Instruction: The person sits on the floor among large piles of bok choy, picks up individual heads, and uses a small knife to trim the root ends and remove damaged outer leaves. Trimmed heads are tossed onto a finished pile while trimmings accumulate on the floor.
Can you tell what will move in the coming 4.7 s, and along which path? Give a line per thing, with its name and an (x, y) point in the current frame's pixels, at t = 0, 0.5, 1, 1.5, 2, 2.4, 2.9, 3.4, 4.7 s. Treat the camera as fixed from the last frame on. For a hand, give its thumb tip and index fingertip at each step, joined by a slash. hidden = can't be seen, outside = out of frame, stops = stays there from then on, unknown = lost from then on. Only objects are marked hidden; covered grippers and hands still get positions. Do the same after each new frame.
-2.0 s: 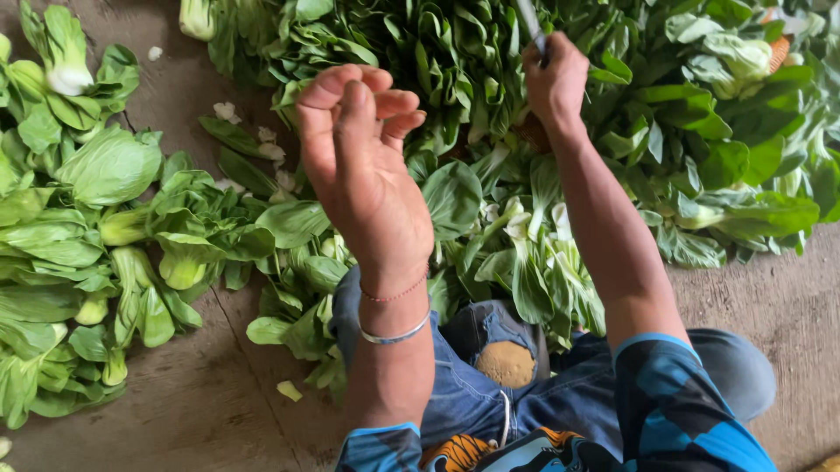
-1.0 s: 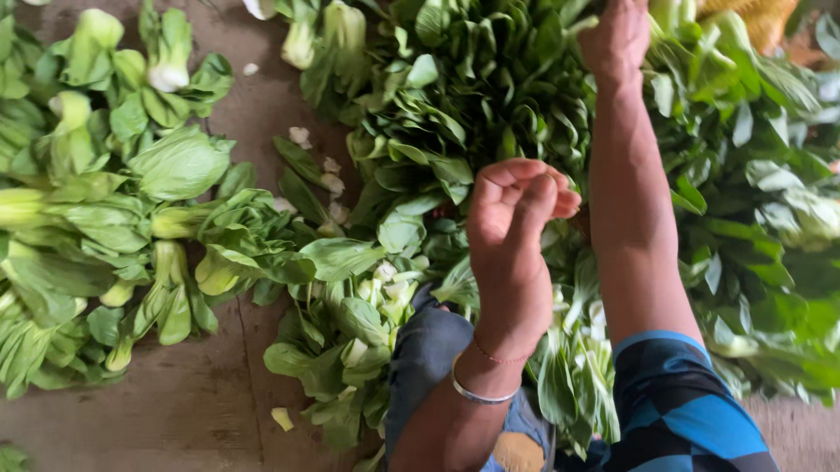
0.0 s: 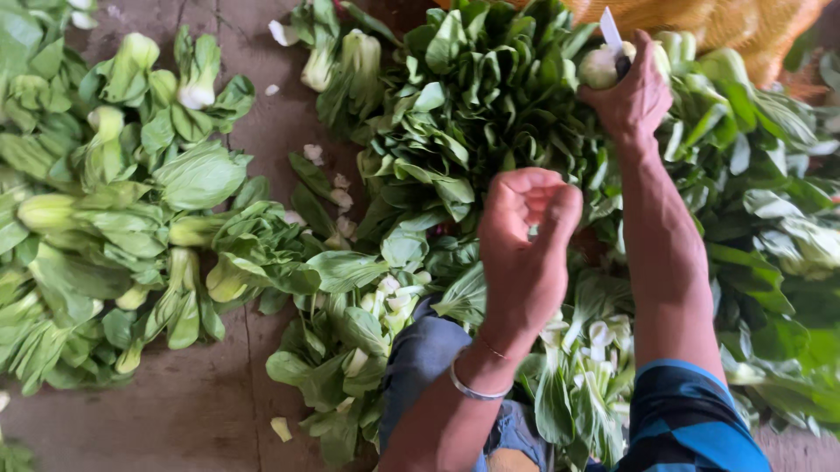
small black-handled knife: (616, 43) (693, 214) outside outside outside outside outside outside outside
plump bok choy head: (601, 72) (722, 245) outside outside outside outside outside outside outside
left hand: (574, 193)/(556, 180) (652, 299)/(615, 248) outside/(701, 430) outside/(668, 440) outside outside outside/(661, 467) (639, 452)/(627, 386) outside
right hand: (579, 88)/(640, 26) (697, 271)/(835, 247) outside/(748, 421) outside outside outside outside outside outside

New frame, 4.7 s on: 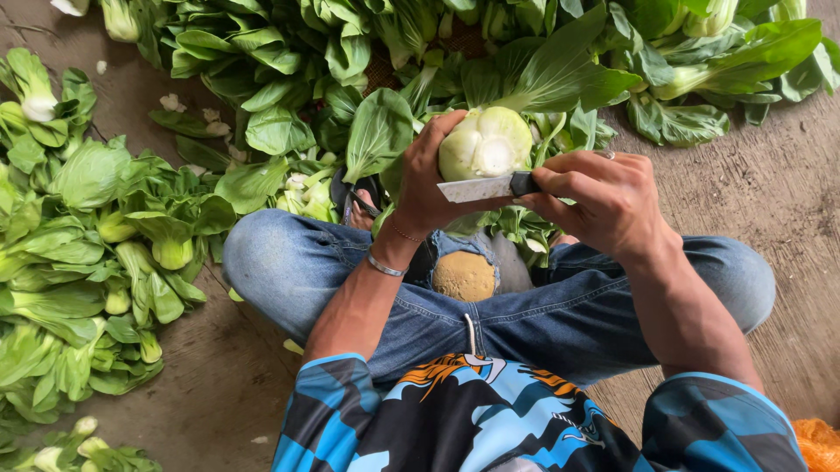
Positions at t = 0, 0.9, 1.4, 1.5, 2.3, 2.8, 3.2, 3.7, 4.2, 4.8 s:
small black-handled knife: (501, 186) (591, 153) (616, 114) (605, 115) (553, 84) (562, 47) (534, 55) (501, 84) (514, 113) (473, 68)
plump bok choy head: (484, 148) (480, 194) (507, 184) (500, 176) (500, 127) (272, 78) (266, 271) hidden hidden hidden
left hand: (512, 195)/(465, 113) (513, 242)/(484, 156) (532, 232)/(520, 141) (522, 212)/(512, 126) (525, 143)/(526, 107) (238, 90)/(299, 64) (236, 264)/(252, 252) outside outside outside
right hand: (522, 201)/(540, 182) (584, 178)/(604, 142) (583, 154)/(578, 107) (570, 160)/(567, 103) (533, 90)/(521, 76) (553, 41)/(532, 28) (520, 44)/(507, 35) (485, 80)/(474, 61) (500, 78)/(486, 54) (472, 83)/(481, 88)

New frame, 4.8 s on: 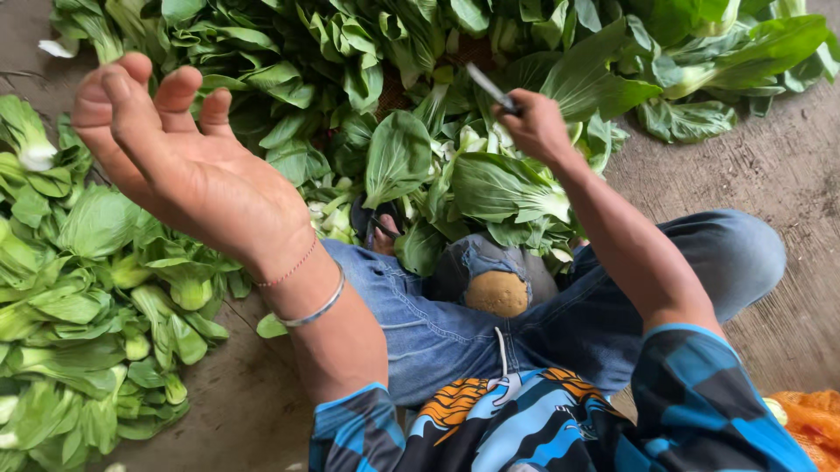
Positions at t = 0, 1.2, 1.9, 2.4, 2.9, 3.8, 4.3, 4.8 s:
small black-handled knife: (497, 93) (502, 73) (715, 69) (706, 173) (700, 249) (711, 123) (704, 161) (639, 171)
slender bok choy head: hidden (462, 57) outside (635, 140) (596, 213) (666, 128) (624, 187) (567, 175)
thick bok choy head: hidden hidden (552, 68) (562, 172) (561, 237) (448, 214) (480, 257) (480, 257)
left hand: (113, 91)/(120, 85) (176, 16)/(189, 15) (435, 39)/(413, 39) (503, 104)/(563, 80) (512, 174)/(553, 149) (494, 233)/(498, 191) (500, 117)/(480, 75) (549, 184)/(576, 149)
right hand: (498, 108)/(506, 112) (483, 64)/(492, 48) (691, 18)/outside (628, 269)/(660, 256) (716, 212)/(708, 184) (647, 171)/(693, 98) (655, 202)/(656, 134) (585, 228)/(616, 163)

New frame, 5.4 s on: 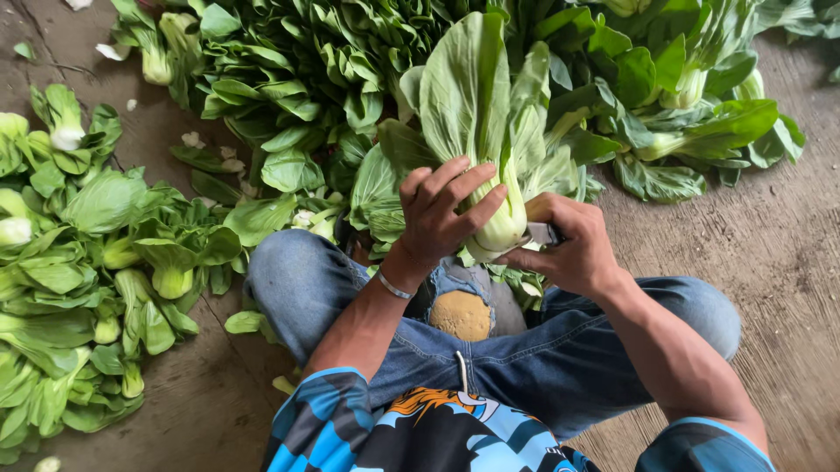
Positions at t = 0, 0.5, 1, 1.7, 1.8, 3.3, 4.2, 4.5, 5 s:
small black-handled knife: (541, 233) (571, 190) (563, 161) (524, 214) (522, 217) (579, 194) (580, 106) (580, 86) (467, 190)
slender bok choy head: (486, 164) (499, 177) (427, 118) (500, 178) (503, 183) (520, 222) (608, 83) (598, 154) hidden
left hand: (494, 199)/(504, 190) (515, 205)/(515, 158) (460, 130)/(406, 104) (521, 220)/(502, 153) (523, 223)/(505, 158) (538, 261)/(531, 189) (553, 248)/(549, 167) (558, 278)/(566, 231) (517, 217)/(509, 191)
right hand: (501, 260)/(527, 229) (531, 211)/(540, 199) (538, 192)/(554, 162) (520, 229)/(544, 210) (520, 231)/(543, 214) (547, 226)/(549, 190) (636, 171)/(666, 141) (573, 153)/(598, 118) (424, 130)/(415, 104)

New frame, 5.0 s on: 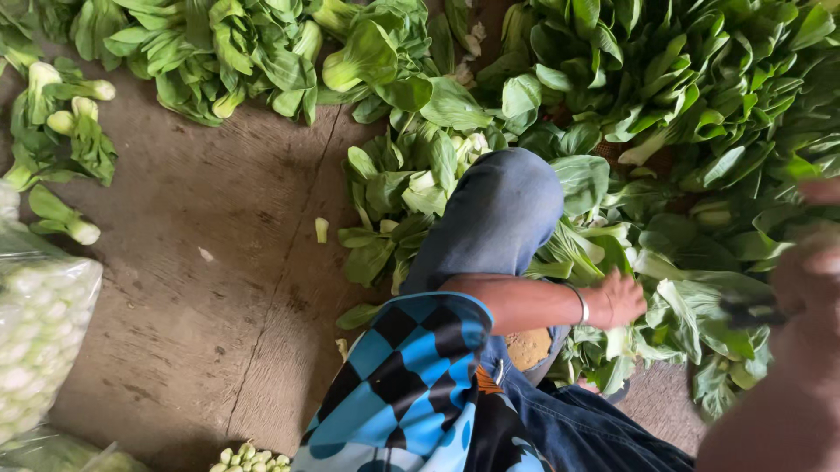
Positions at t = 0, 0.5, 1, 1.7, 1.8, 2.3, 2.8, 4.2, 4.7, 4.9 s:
small black-handled knife: (751, 315) outside (798, 389) (830, 382) (788, 359) (796, 354) outside outside (758, 363) (757, 358)
thick bok choy head: (571, 249) (580, 250) (815, 335) (839, 334) (830, 350) outside outside outside outside outside
left hand: (622, 322)/(637, 299) (579, 317)/(606, 270) (686, 350)/(717, 264) (693, 340)/(731, 254) (691, 358)/(713, 276) (684, 361)/(727, 289) (728, 366)/(772, 289) (741, 268)/(760, 297) (739, 356)/(780, 282) (737, 375)/(778, 287)
right hand: (796, 247)/(801, 217) (814, 367)/outside (765, 364)/(790, 359) (760, 358)/(834, 355) (718, 355)/(815, 337) (768, 344)/(757, 358) outside (825, 394)/outside (761, 384)/(815, 394) (749, 378)/(803, 389)

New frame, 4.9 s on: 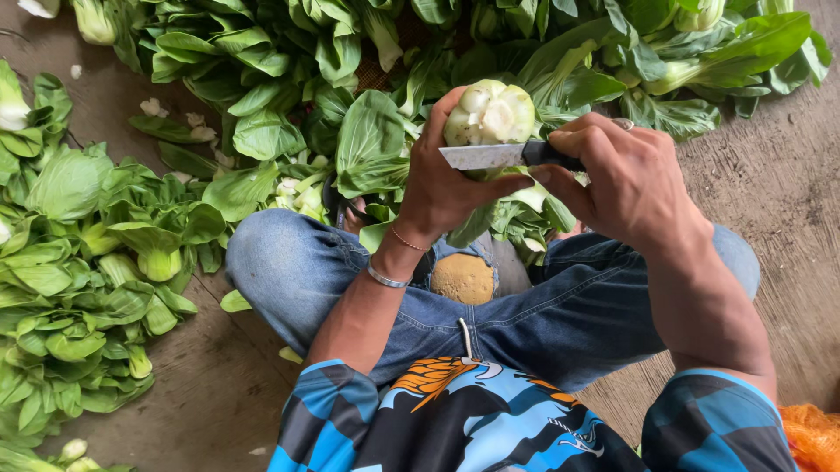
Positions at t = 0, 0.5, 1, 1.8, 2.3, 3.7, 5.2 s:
small black-handled knife: (518, 155) (610, 76) (533, 173) (590, 143) (620, 86) (147, 119) (594, 125)
thick bok choy head: (488, 121) (503, 188) (490, 141) (496, 183) (497, 148) hidden hidden
left hand: (526, 180)/(473, 90) (531, 219)/(496, 142) (511, 188)/(473, 103) (514, 225)/(483, 106) (523, 187)/(475, 85) (549, 326)/(535, 297) (601, 238)/(616, 190)
right hand: (533, 172)/(563, 142) (604, 93)/(641, 91) (544, 189)/(580, 160) (583, 157)/(619, 143) (632, 87)/(600, 97) (204, 162)/(183, 125) (588, 127)/(590, 122)

